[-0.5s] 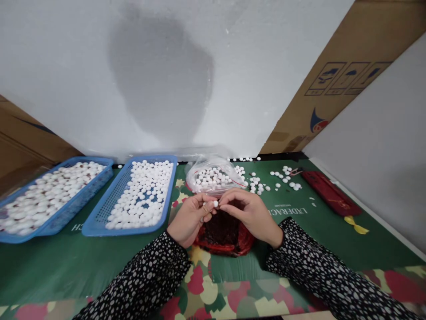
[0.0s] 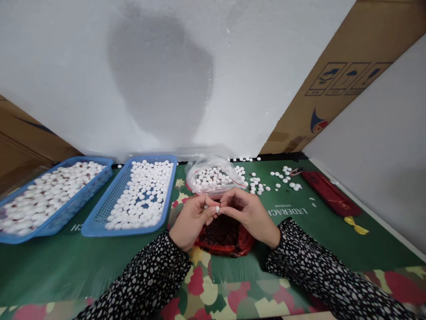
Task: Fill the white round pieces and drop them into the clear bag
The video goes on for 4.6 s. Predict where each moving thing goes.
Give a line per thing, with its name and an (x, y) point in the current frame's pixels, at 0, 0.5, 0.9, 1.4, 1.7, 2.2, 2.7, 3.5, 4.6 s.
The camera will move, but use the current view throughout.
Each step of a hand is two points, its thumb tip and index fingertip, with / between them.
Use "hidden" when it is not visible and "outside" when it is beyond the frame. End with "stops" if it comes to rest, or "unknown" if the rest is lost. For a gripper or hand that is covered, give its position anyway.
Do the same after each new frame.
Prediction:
white round piece: hidden (203, 205) (210, 200) (212, 201) (213, 200) (213, 201) (215, 205) hidden hidden
white round piece: hidden hidden hidden hidden hidden hidden hidden (204, 207) (211, 199)
left hand: (221, 206)/(217, 211) (208, 191)/(210, 204) (213, 198)/(213, 198) (215, 199)/(215, 198) (215, 199)/(213, 199) (215, 200)/(213, 200) (218, 202)/(218, 204) (217, 204)/(215, 197) (213, 198)/(213, 195)
right hand: (219, 208)/(220, 206) (225, 184)/(217, 176) (224, 216)/(220, 220) (223, 206)/(221, 205) (225, 202)/(222, 194) (221, 207)/(221, 203) (220, 208)/(220, 209) (218, 191)/(215, 186) (222, 205)/(227, 205)

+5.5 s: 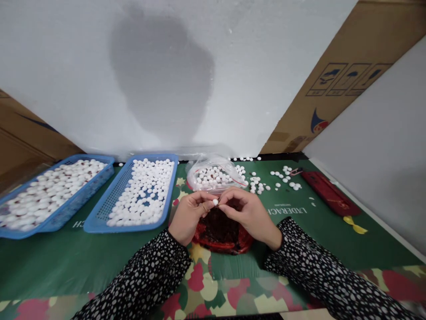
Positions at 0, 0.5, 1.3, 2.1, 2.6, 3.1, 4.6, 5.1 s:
left hand: (218, 201)/(217, 200) (217, 198)/(216, 199) (213, 199)/(214, 191) (219, 210)/(218, 193) (215, 198)/(215, 195) (215, 199)/(214, 196) (129, 221)/(124, 212) (148, 209)/(151, 201)
right hand: (221, 205)/(222, 207) (219, 207)/(214, 202) (221, 212)/(217, 216) (234, 187)/(231, 183) (232, 192)/(230, 190) (222, 204)/(221, 203) (222, 188)/(216, 185) (230, 215)/(229, 214)

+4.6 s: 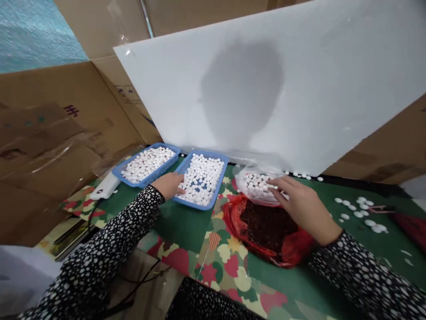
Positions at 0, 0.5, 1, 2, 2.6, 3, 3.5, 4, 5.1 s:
handful of white round pieces: hidden hidden (195, 167) (256, 188) (256, 191) (256, 192) (256, 192) (255, 193) (246, 200)
white round piece: hidden hidden hidden (266, 192) (269, 197) (269, 200) (270, 201) (269, 200) hidden
left hand: (187, 192)/(185, 184) (198, 189)/(200, 183) (203, 173)/(201, 170) (268, 192)/(263, 189) (272, 196)/(266, 195) (275, 198)/(268, 195) (275, 200)/(268, 195) (272, 197)/(268, 194) (263, 190)/(258, 189)
right hand: (272, 189)/(265, 185) (273, 218)/(272, 218) (257, 218)/(253, 216) (282, 199)/(279, 199) (274, 203)/(274, 204) (274, 202)/(273, 200) (276, 204)/(268, 196) (272, 202)/(270, 199) (263, 212)/(262, 211)

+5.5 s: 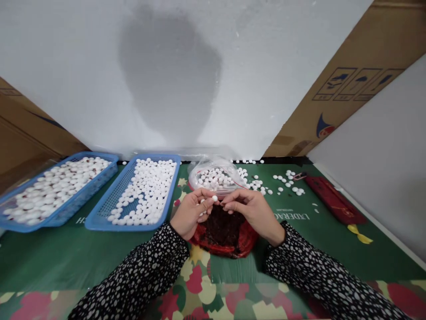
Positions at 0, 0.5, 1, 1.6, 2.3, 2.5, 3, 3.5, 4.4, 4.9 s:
handful of white round pieces: (202, 211) (204, 203) (202, 205) (203, 203) (200, 213) (200, 213) (201, 201) (201, 203) (202, 203) (196, 200)
right hand: (223, 205)/(224, 206) (222, 204)/(223, 206) (222, 207)/(219, 204) (222, 206)/(215, 201) (221, 219)/(216, 218) (220, 215)/(215, 218) (225, 202)/(219, 200) (223, 205)/(222, 208) (220, 203)/(214, 197) (222, 218)/(218, 217)

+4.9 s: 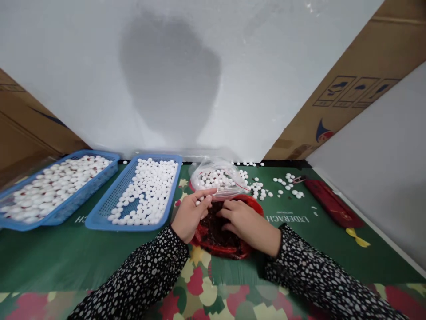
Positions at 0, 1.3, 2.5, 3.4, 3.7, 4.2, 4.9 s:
handful of white round pieces: (199, 201) (205, 206) (202, 207) (202, 213) (207, 214) (207, 216) (202, 215)
left hand: (217, 196)/(217, 191) (224, 206)/(218, 205) (222, 204)/(214, 208) (211, 205)/(216, 191) (216, 208)/(215, 184) (218, 196)/(220, 201) (213, 201)/(214, 191)
right hand: (223, 219)/(220, 218) (230, 202)/(226, 200) (225, 208)/(218, 204) (223, 182)/(219, 178) (220, 198)/(209, 194) (254, 175)/(252, 169) (225, 226)/(223, 227)

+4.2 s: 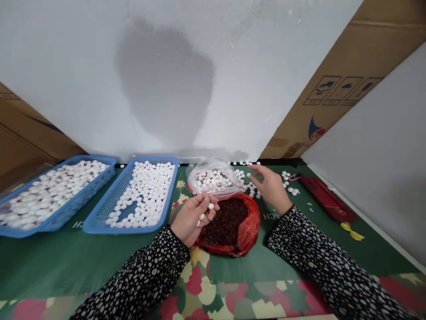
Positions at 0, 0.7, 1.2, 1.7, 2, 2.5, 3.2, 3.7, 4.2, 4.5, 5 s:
handful of white round pieces: (203, 215) (199, 215) (199, 210) (199, 205) hidden hidden hidden hidden hidden hidden hidden
white round piece: hidden hidden hidden hidden hidden hidden hidden (203, 200) (207, 200) (210, 200) (213, 203)
left hand: (213, 195)/(216, 201) (209, 200)/(210, 191) (214, 196)/(218, 195) (218, 200)/(215, 199) (216, 200)/(215, 200) (219, 202)/(217, 201) (207, 191)/(206, 212) (206, 192)/(207, 199) (213, 198)/(211, 196) (212, 198)/(212, 195) (217, 202)/(215, 201)
right hand: (249, 174)/(247, 168) (222, 225)/(220, 227) (223, 210)/(221, 210) (223, 201)/(223, 200) (222, 204)/(222, 203) (220, 207)/(221, 208) (224, 189)/(219, 177) (218, 219)/(215, 222) (220, 207)/(218, 206) (220, 207)/(219, 205) (219, 207)/(219, 209)

